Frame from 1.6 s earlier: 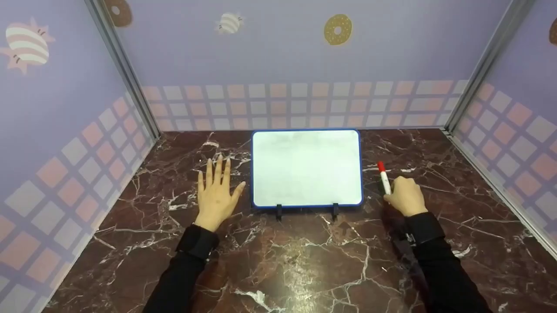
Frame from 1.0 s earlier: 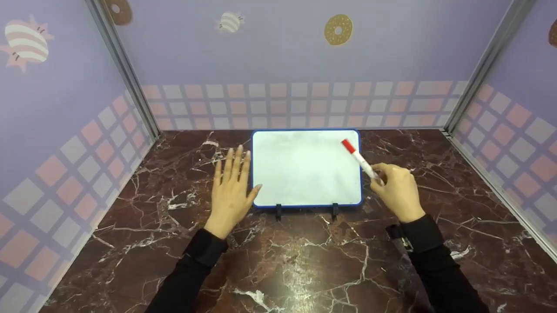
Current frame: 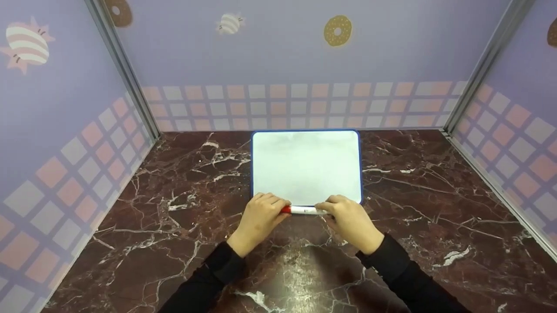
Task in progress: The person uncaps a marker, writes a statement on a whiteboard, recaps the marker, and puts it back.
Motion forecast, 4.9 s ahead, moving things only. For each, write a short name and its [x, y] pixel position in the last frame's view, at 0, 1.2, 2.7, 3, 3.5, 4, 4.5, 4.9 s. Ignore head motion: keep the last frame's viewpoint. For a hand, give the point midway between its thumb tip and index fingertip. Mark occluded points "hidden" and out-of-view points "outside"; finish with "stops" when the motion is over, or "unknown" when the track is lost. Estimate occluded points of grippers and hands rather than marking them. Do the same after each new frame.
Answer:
white marker with red end: [308, 210] [308, 205] [315, 195] [315, 195] [314, 195] [308, 201] [304, 212] [306, 209]
red marker cap: [285, 210] [283, 206] [221, 206] stops
left hand: [287, 206] [284, 206] [219, 200] [219, 202] [227, 183] [287, 195] [293, 210] [292, 206]
right hand: [317, 209] [318, 201] [326, 192] [326, 192] [325, 193] [320, 197] [311, 208] [310, 205]

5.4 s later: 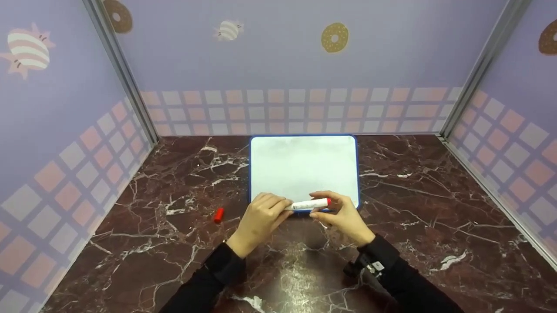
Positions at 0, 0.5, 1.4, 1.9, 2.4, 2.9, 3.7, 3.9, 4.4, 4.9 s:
white marker with red end: [306, 204] [316, 199] [310, 187] [302, 181] [296, 178] [290, 169] [289, 170] [289, 174] stops
left hand: [289, 204] [300, 196] [244, 158] [245, 173] [247, 178] stops
right hand: [308, 202] [309, 194] [307, 182] [296, 174] [288, 172] [278, 163] [278, 165] [278, 170] stops

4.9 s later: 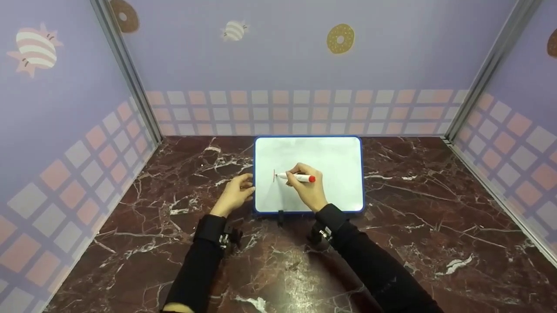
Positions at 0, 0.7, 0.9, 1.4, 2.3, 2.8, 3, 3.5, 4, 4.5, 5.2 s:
white marker with red end: [296, 177] [300, 174] [299, 175] [301, 184] [305, 181] [306, 179] [305, 180] [310, 184] [314, 176] [312, 178] [319, 179]
right hand: [285, 172] [289, 168] [288, 168] [290, 178] [295, 175] [295, 172] [293, 174] [300, 177] [303, 168] [302, 171] [309, 172]

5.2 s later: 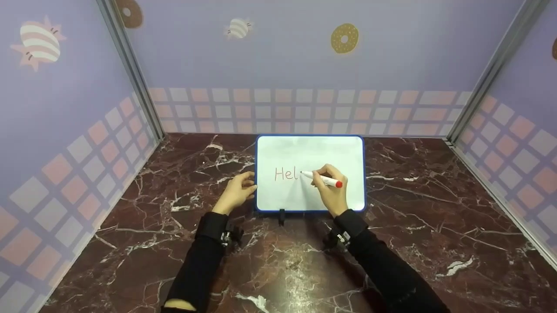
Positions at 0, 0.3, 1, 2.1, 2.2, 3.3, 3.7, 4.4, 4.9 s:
white marker with red end: [321, 178] [319, 174] [322, 181] [329, 180] [327, 180] [343, 175] [342, 176] [344, 175] [349, 175]
right hand: [311, 171] [310, 166] [312, 175] [321, 174] [319, 174] [334, 169] [333, 169] [336, 169] [339, 169]

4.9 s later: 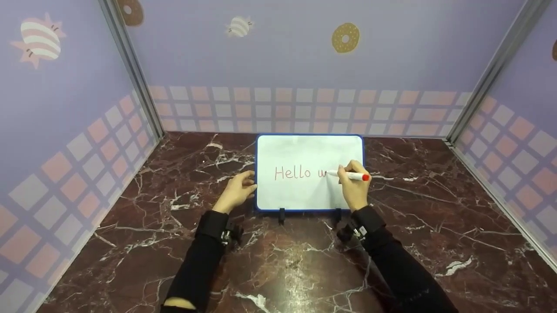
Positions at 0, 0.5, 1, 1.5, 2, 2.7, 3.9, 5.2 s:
white marker with red end: [349, 175] [353, 175] [354, 177] [355, 175] [359, 175] [362, 174] [366, 175] [375, 171]
right hand: [339, 168] [344, 168] [347, 170] [348, 167] [350, 168] [355, 167] [360, 169] [367, 162]

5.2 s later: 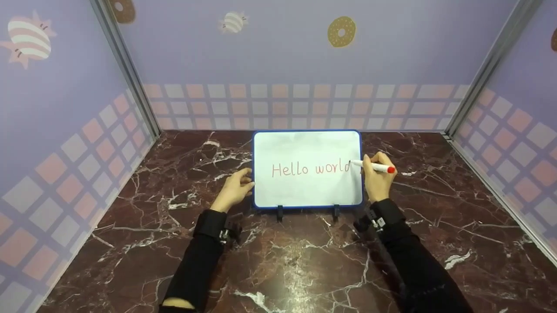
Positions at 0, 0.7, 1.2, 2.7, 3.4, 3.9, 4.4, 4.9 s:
white marker with red end: [372, 166] [373, 170] [378, 168] [380, 171] [400, 167] [402, 167] [396, 167] [364, 173]
red marker cap: hidden hidden hidden hidden [219, 209] [222, 206] [232, 176] [280, 173]
left hand: [251, 174] [250, 174] [250, 174] [250, 174] [222, 187] [219, 198] [229, 175] [280, 170]
right hand: [365, 158] [366, 163] [370, 160] [374, 164] [394, 159] [395, 159] [389, 158] [358, 165]

